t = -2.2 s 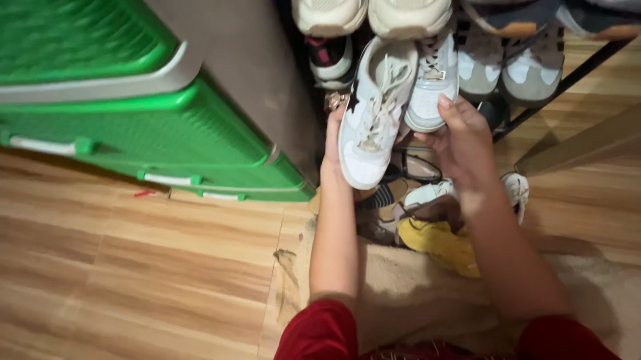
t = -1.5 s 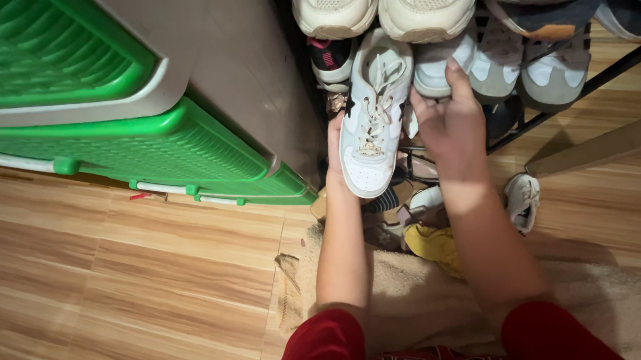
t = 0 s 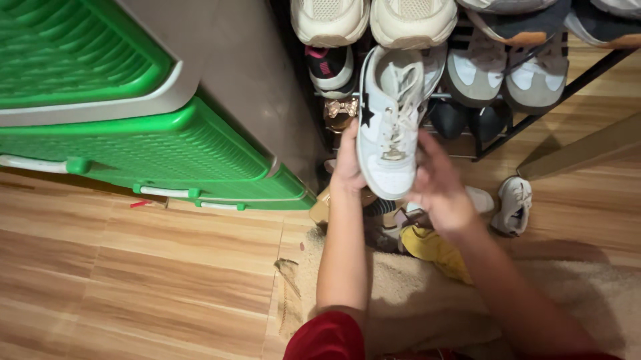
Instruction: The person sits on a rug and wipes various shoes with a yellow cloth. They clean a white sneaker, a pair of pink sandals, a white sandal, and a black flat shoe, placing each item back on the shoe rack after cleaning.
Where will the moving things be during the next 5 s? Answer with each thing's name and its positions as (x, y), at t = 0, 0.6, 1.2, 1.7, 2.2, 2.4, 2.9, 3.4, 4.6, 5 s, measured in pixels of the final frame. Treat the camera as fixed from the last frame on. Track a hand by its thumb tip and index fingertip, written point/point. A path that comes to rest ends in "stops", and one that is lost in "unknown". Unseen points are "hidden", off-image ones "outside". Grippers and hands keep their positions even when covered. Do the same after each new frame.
white sneaker with black star: (390, 122) (402, 108) (382, 76) (380, 67) (380, 63) (383, 61) (380, 56) (380, 67) hidden hidden
white sneaker with black star: (433, 68) (433, 68) (433, 68) (433, 68) (433, 68) (428, 62) (416, 48) (412, 61) hidden hidden
yellow cloth: (435, 250) (435, 250) (435, 250) (435, 250) (435, 250) (435, 250) (435, 250) (435, 250) (449, 267) (537, 251)
left hand: (356, 118)/(392, 112) (367, 118)/(390, 116) (376, 127)/(377, 111) (387, 121)/(360, 89) (387, 89)/(380, 79) (386, 76)/(384, 74) (373, 69)/(379, 63) (373, 83)/(377, 80) (392, 181)/(390, 171) (419, 197)/(413, 189)
right hand: (412, 178)/(422, 134) (420, 147)/(436, 107) (401, 87)/(410, 69) (404, 65)/(404, 45) (416, 89)/(426, 61) (408, 96)/(420, 61) (424, 84)/(435, 66) (423, 108)/(424, 80) (446, 273)/(429, 247) (536, 229)/(537, 207)

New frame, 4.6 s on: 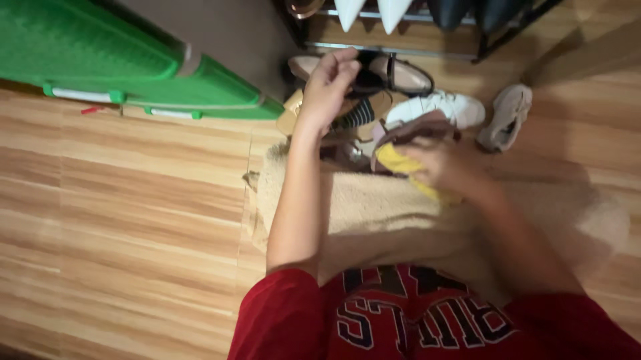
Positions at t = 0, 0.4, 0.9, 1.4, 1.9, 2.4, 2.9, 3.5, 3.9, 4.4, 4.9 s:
yellow cloth: (411, 166) (513, 146) (541, 138) (540, 142) (550, 138) (536, 154) (505, 124) (507, 128) (460, 128) (464, 130) (477, 141)
brown strap sandal: (416, 134) (416, 134) (418, 145) (408, 128) (485, 126) (457, 156) stops
pink sandal: (381, 132) (381, 132) (381, 132) (381, 132) (381, 132) (381, 132) (418, 126) (420, 102) (431, 94) (438, 96) (439, 102)
left hand: (355, 62)/(356, 51) (392, 87)/(386, 78) (409, 133)/(399, 126) (390, 120)/(394, 101) (461, 115)/(460, 96) (445, 121)/(444, 103) (386, 127)/(388, 121) (383, 107)/(385, 98) (391, 105)/(394, 96) (397, 109)/(401, 97) (401, 113)/(404, 102)
right hand: (411, 174)/(397, 146) (520, 121)/(528, 93) (541, 100)/(552, 87) (526, 102)/(534, 87) (553, 90)/(550, 86) (525, 114)/(537, 99) (536, 76)/(517, 68) (513, 101)/(517, 72) (444, 123)/(436, 94) (445, 118)/(439, 98) (465, 114)/(461, 90)

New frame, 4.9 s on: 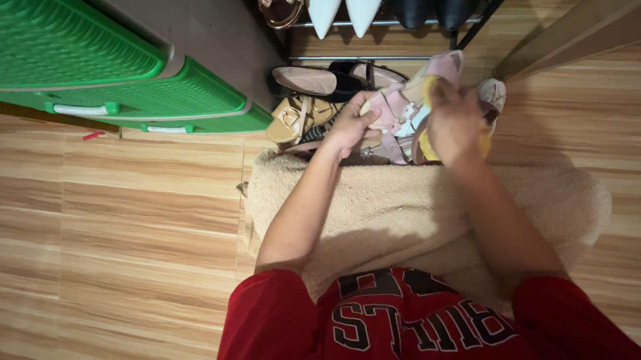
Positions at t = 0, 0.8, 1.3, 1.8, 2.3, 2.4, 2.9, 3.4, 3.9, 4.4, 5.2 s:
yellow cloth: (441, 118) (395, 125) (459, 103) (445, 113) (450, 112) (472, 97) (428, 125) (445, 92) (393, 115) (485, 101) (514, 103)
pink sandal: (412, 93) (418, 90) (405, 97) (406, 104) (404, 95) (406, 87) (409, 89) (416, 88) (429, 85) (405, 79) (450, 30)
left hand: (380, 109)/(383, 99) (375, 107)/(378, 97) (372, 106)/(375, 94) (377, 111)/(382, 103) (375, 105)/(378, 94) (376, 104)/(381, 93) (380, 110)/(401, 98) (386, 106)/(379, 87) (392, 113)/(395, 92) (388, 114)/(393, 87) (447, 56)/(452, 28)
right hand: (439, 104)/(434, 83) (396, 138)/(378, 111) (469, 103)/(469, 68) (443, 108)/(443, 81) (456, 104)/(453, 72) (488, 91)/(486, 57) (427, 121)/(426, 82) (444, 106)/(448, 73) (416, 123)/(391, 105) (503, 88)/(504, 57) (529, 85)/(532, 58)

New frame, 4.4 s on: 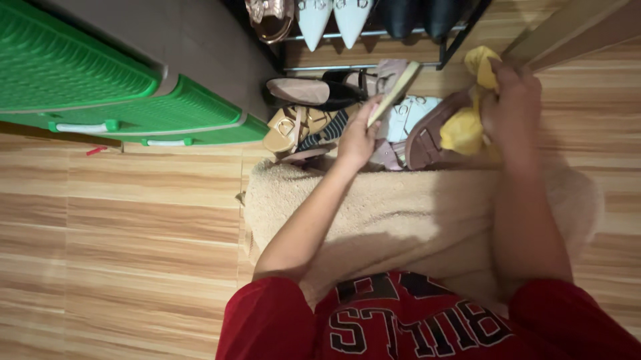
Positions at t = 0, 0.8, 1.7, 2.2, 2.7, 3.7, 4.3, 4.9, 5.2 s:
yellow cloth: (473, 108) (501, 109) (500, 118) (473, 128) (438, 141) (441, 131) (397, 111) (403, 104) (414, 97)
pink sandal: (393, 90) (434, 43) (450, 51) (431, 53) stops
pink sandal: (386, 156) (386, 156) (386, 156) (386, 156) (384, 161) (375, 146) (384, 128) (386, 127) (390, 125)
left hand: (380, 123)/(383, 97) (436, 65)/(439, 39) (453, 70)/(448, 46) (395, 106)/(397, 88) (378, 174)/(372, 144) (356, 146)/(356, 144) (378, 124)/(379, 118) (385, 123)/(384, 112) (387, 121)/(387, 111)
right hand: (489, 96)/(489, 66) (514, 92)/(517, 66) (509, 103)/(508, 73) (481, 113)/(478, 86) (441, 128)/(434, 104) (442, 115)/(441, 93) (416, 131)/(399, 107) (424, 117)/(408, 101) (432, 116)/(419, 94)

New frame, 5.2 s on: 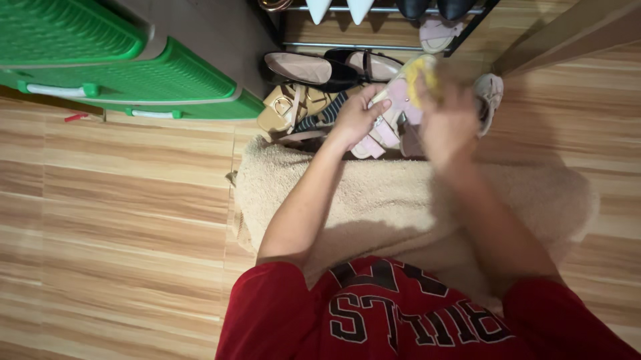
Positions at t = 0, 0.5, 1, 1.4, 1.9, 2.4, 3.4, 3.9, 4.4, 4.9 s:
yellow cloth: (421, 80) (415, 85) (425, 119) (428, 109) (394, 110) (395, 110) (398, 137) (400, 124) (397, 95) (390, 101)
pink sandal: (394, 108) (392, 100) (399, 95) (394, 88) (389, 77) (393, 78) (390, 81) (375, 95) (394, 110) (382, 99)
left hand: (390, 104)/(390, 93) (385, 96)/(387, 86) (386, 94)/(390, 84) (379, 88)/(383, 80) (373, 82)/(374, 71) (375, 83)/(377, 71) (377, 91)/(366, 58) (355, 74)/(393, 74) (381, 91)/(402, 93) (364, 77)/(389, 80)
right hand: (437, 101)/(427, 77) (429, 106)/(416, 76) (443, 105)/(440, 75) (436, 100)/(440, 71) (395, 123)/(379, 106) (402, 119)/(381, 106) (402, 114)/(403, 82) (414, 131)/(394, 104) (413, 106)/(400, 87) (401, 115)/(389, 98)

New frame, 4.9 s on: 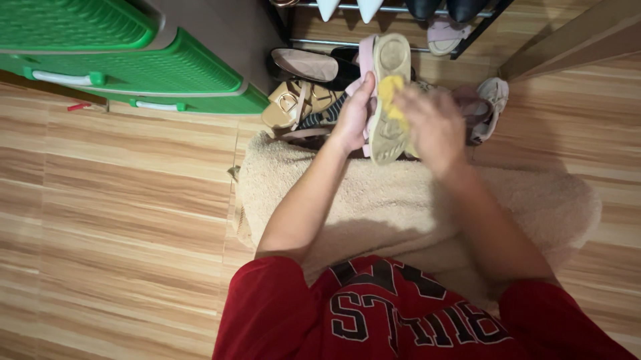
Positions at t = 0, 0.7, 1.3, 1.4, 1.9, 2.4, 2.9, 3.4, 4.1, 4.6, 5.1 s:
yellow cloth: (395, 100) (393, 112) (482, 124) (489, 114) (511, 97) (516, 103) (529, 97) (528, 98) (518, 107) (467, 140) (468, 142)
brown strap sandal: (471, 106) (471, 106) (471, 106) (471, 106) (471, 106) (471, 106) (471, 106) (471, 106) (471, 106) (471, 106) (461, 115)
pink sandal: (387, 98) (364, 87) (428, 103) (431, 104) (412, 97) (417, 74) (431, 37) (436, 39) (441, 38) stops
left hand: (369, 76)/(393, 80) (339, 63)/(371, 67) (377, 100)/(380, 93) (384, 112)/(388, 109) (386, 119)/(385, 116) (411, 82)/(409, 79) (440, 33)/(435, 33) (444, 36)/(430, 44) (387, 112)/(383, 97) (371, 113)/(363, 100) (384, 111)/(372, 96)
right hand: (406, 114)/(394, 98) (390, 131)/(396, 106) (488, 81)/(487, 65) (496, 70)/(497, 56) (540, 57)/(541, 50) (536, 67)/(538, 59) (546, 63)/(550, 54) (544, 64)/(547, 54) (537, 72)/(540, 56) (451, 116)/(458, 98) (457, 118)/(472, 91)

